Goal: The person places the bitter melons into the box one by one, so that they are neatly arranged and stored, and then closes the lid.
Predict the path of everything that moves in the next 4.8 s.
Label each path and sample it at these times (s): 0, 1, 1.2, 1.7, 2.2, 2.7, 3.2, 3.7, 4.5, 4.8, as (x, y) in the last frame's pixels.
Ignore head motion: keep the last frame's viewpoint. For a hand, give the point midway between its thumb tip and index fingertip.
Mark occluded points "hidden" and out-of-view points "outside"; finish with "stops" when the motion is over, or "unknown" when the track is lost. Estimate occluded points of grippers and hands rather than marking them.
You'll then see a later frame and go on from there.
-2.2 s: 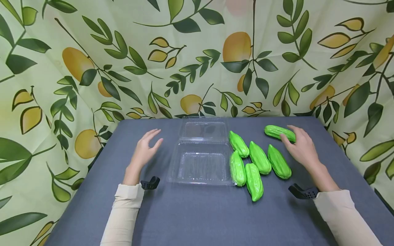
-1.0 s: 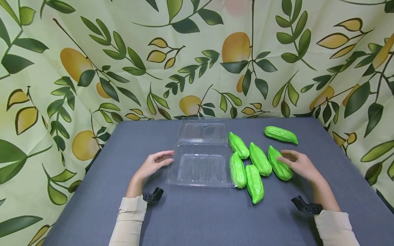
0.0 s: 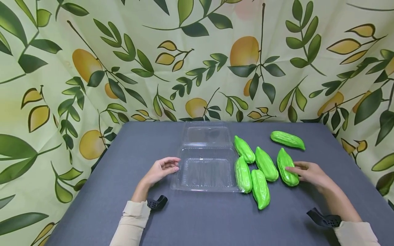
green bitter melon: (287, 167) (275, 164) (266, 164) (246, 163) (230, 164) (215, 165) (205, 167) (197, 168) (191, 171) (192, 170)
right hand: (294, 166) (283, 164) (274, 164) (254, 163) (235, 162) (219, 164) (208, 166) (199, 168) (196, 170) (199, 170)

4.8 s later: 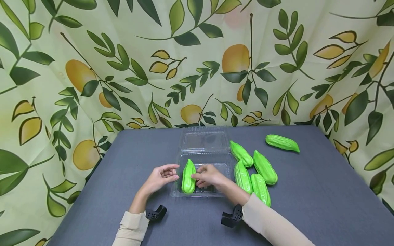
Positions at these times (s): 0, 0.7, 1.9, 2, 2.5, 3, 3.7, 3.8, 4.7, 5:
right hand: (195, 176) (208, 172) (258, 160) (260, 160) (273, 162) (277, 163) (272, 168) stops

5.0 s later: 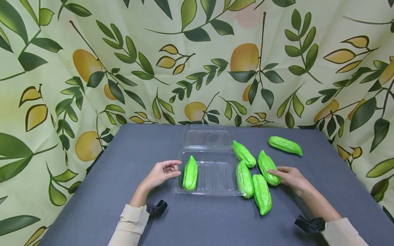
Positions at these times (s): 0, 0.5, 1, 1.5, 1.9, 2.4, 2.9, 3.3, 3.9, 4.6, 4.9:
green bitter melon: (268, 168) (271, 163) (268, 161) (262, 160) (254, 161) (245, 160) (239, 159) (233, 161) (226, 163) (217, 165) (213, 167)
right hand: (276, 170) (279, 166) (277, 163) (270, 163) (261, 164) (254, 163) (247, 163) (241, 163) (232, 165) (221, 168) (218, 169)

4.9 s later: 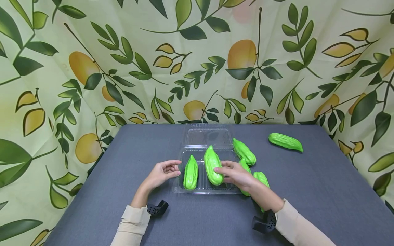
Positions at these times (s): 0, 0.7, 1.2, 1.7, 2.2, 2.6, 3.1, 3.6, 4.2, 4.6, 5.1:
green bitter melon: (213, 166) (207, 170) (206, 171) stops
right hand: (218, 168) (211, 171) (209, 176) (208, 177) (213, 175) (216, 173) (228, 169) (245, 166) (262, 166) (270, 167) (274, 173)

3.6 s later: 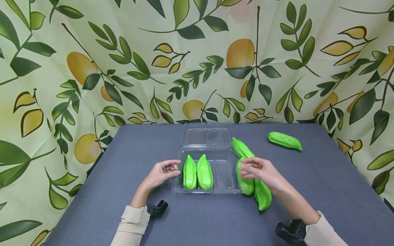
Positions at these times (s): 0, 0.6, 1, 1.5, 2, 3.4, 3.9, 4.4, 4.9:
green bitter melon: (262, 191) (262, 191) (262, 191) (262, 191) (262, 190) (262, 190) (263, 184) (263, 179) (257, 173)
right hand: (244, 165) (261, 165) (270, 166) (273, 172) (268, 178) (267, 178) (269, 173) (269, 168) (264, 162)

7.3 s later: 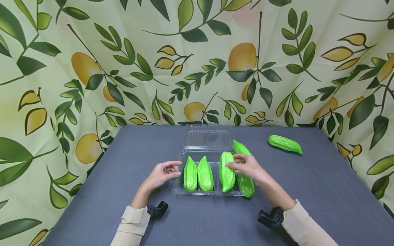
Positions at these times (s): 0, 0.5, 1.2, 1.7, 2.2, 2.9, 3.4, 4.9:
green bitter melon: (227, 172) (223, 170) (220, 171) (219, 173) stops
right hand: (232, 161) (227, 161) (224, 163) (224, 165) (223, 169) (228, 165) (236, 163) (254, 172)

